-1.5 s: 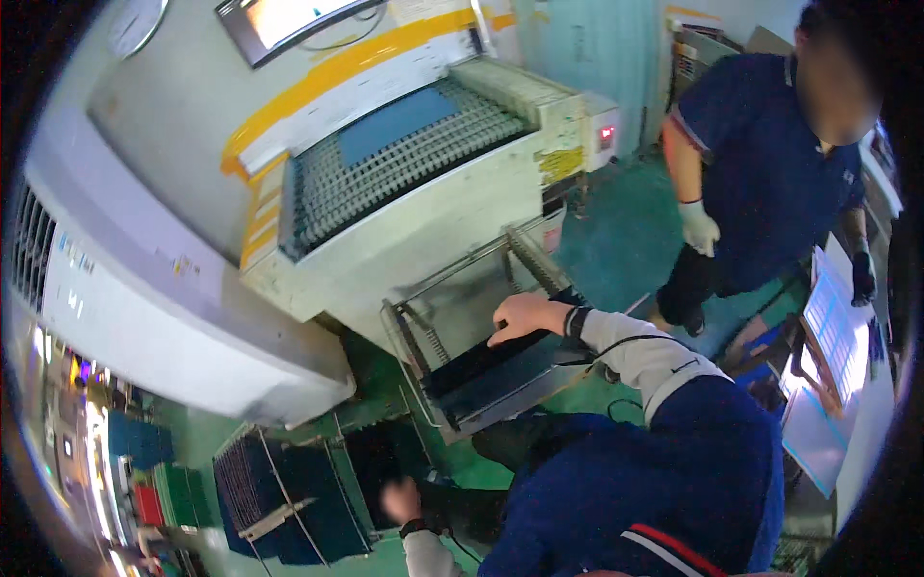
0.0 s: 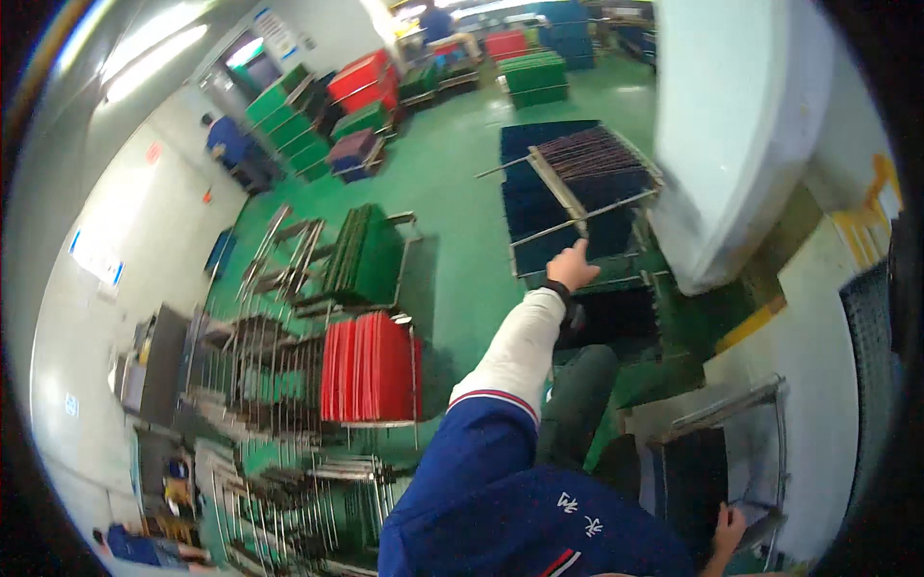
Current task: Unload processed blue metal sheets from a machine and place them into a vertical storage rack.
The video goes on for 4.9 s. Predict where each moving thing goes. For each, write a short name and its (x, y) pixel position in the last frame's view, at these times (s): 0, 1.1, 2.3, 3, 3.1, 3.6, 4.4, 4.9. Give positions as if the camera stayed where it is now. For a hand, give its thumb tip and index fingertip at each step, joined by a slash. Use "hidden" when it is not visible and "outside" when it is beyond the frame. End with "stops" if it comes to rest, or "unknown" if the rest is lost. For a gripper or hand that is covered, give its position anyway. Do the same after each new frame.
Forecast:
blue metal sheet: (705, 490) (694, 486) (704, 484) (785, 507) (809, 512) hidden hidden hidden
left hand: (597, 275)/(581, 247) (615, 374)/(610, 359) (605, 388)/(609, 357) (600, 403)/(617, 353) (595, 402)/(611, 352) (594, 401)/(610, 348) (589, 395)/(604, 348) (597, 399)/(610, 351)
right hand: (721, 507)/(725, 511) (724, 507)/(727, 505) (713, 520)/(720, 523) (761, 538)/(773, 538) (775, 540)/(785, 538) unknown

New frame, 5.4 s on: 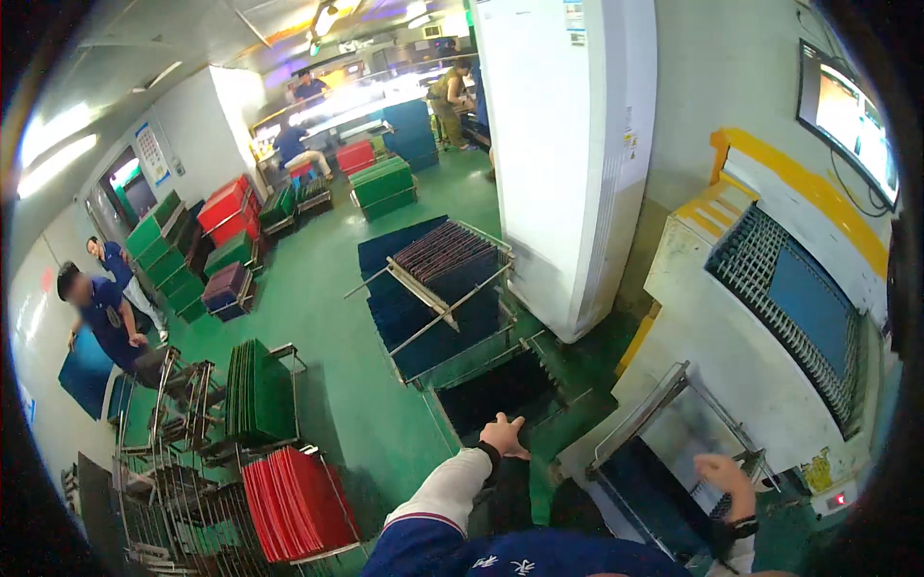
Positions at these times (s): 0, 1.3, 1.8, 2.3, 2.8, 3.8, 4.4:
blue metal sheet: hidden (652, 480) (655, 484) (652, 480) (662, 480) (781, 383) (805, 359)
left hand: (525, 459)/(519, 419) (517, 454)/(507, 422) (524, 455)/(514, 422) (526, 443)/(511, 422) (532, 441)/(514, 421) (519, 445)/(499, 421) (516, 445)/(496, 419)
right hand: (699, 463)/(701, 455) (690, 466)/(695, 469) (691, 469)/(696, 470) (689, 474)/(692, 473) (701, 474)/(709, 471) (793, 440)/(794, 443) (800, 399)/(794, 401)

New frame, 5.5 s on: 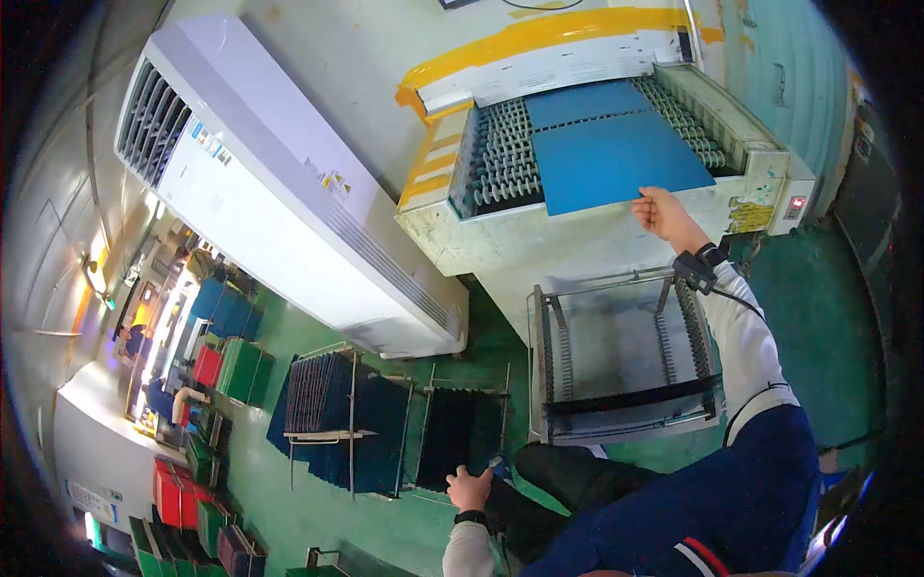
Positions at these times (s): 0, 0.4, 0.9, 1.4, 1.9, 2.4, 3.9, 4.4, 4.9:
blue metal sheet: (618, 162) (611, 157) (522, 177) stops
right hand: (642, 186)/(635, 200) (638, 180)/(635, 195) (619, 366)/(628, 368) (630, 385)/(639, 384) (634, 379)/(642, 377) stops

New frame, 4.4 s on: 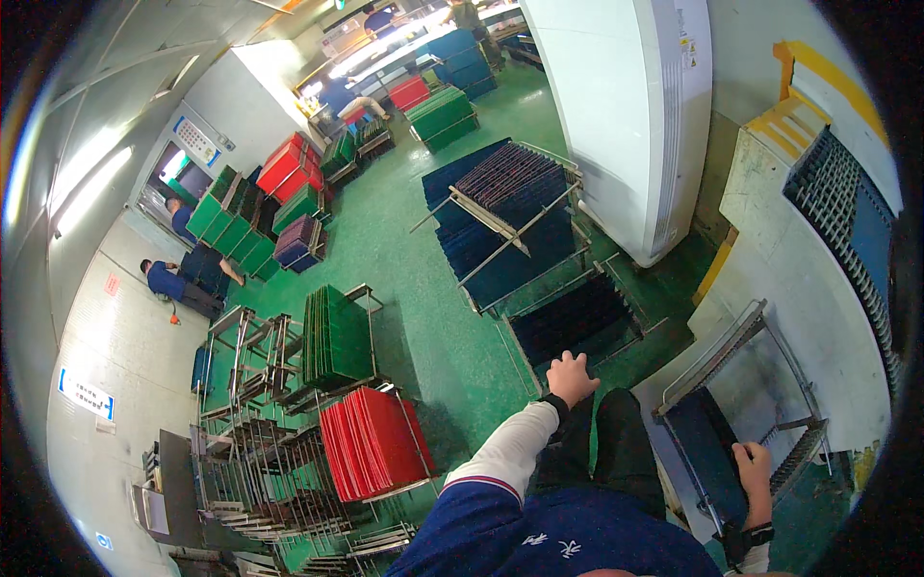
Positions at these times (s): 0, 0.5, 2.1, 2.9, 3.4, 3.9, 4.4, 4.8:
blue metal sheet: (713, 453) (712, 452) (715, 449) (780, 442) (880, 344) (879, 329) (882, 320) (881, 315)
right hand: (736, 447)/(739, 452) (737, 449)/(741, 454) (742, 456)/(744, 450) (789, 453)/(801, 453) (877, 400)/(876, 399) (866, 377)/(864, 377) (870, 359)/(865, 363) (869, 353)/(865, 357)

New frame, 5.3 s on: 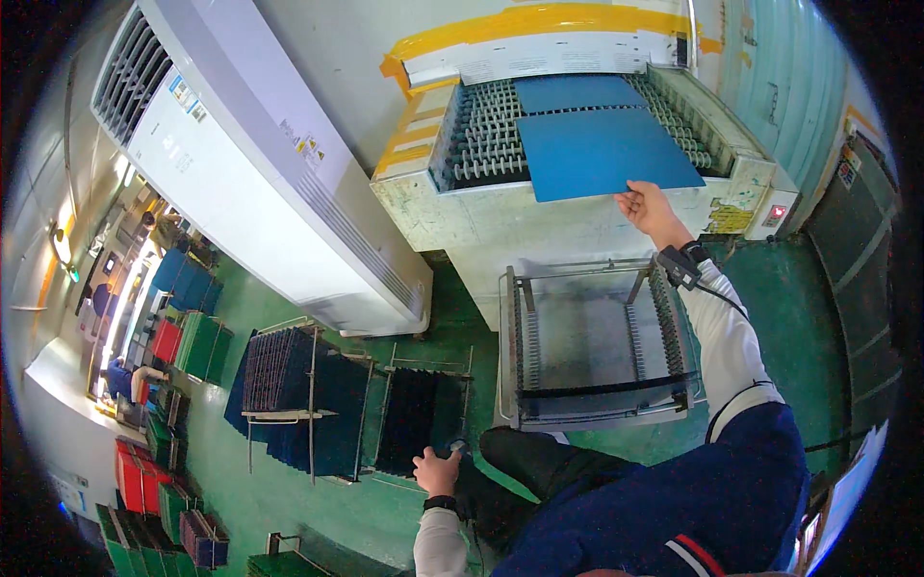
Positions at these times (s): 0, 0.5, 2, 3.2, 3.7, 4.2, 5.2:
blue metal sheet: (606, 151) (601, 147) (523, 175) (523, 175) (523, 175) (523, 175) hidden
right hand: (629, 181)/(628, 185) (628, 175)/(622, 182) (608, 366)/(616, 361) (610, 368)/(613, 363) (611, 370)/(610, 363) (609, 370)/(610, 363) (612, 361)/(615, 351)

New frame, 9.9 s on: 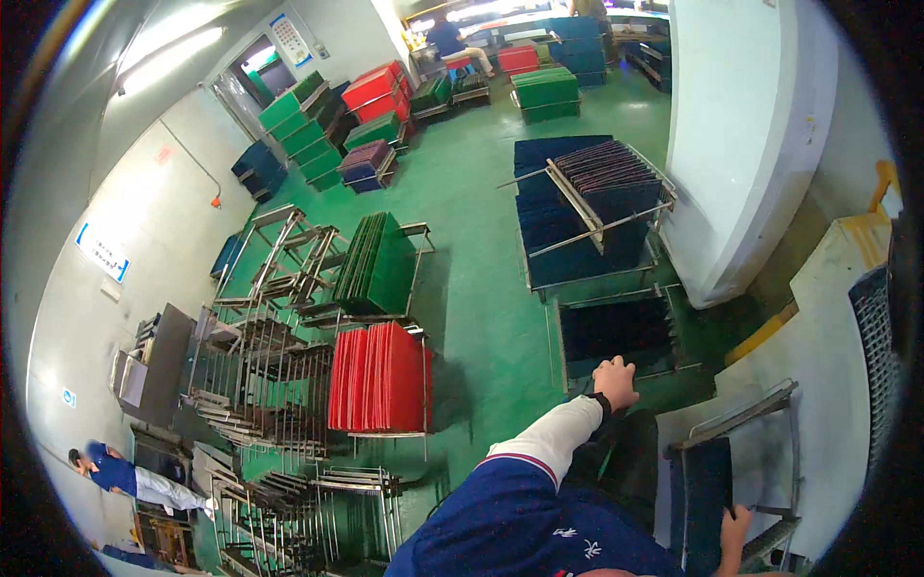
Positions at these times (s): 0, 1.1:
blue metal sheet: (710, 499) (856, 447)

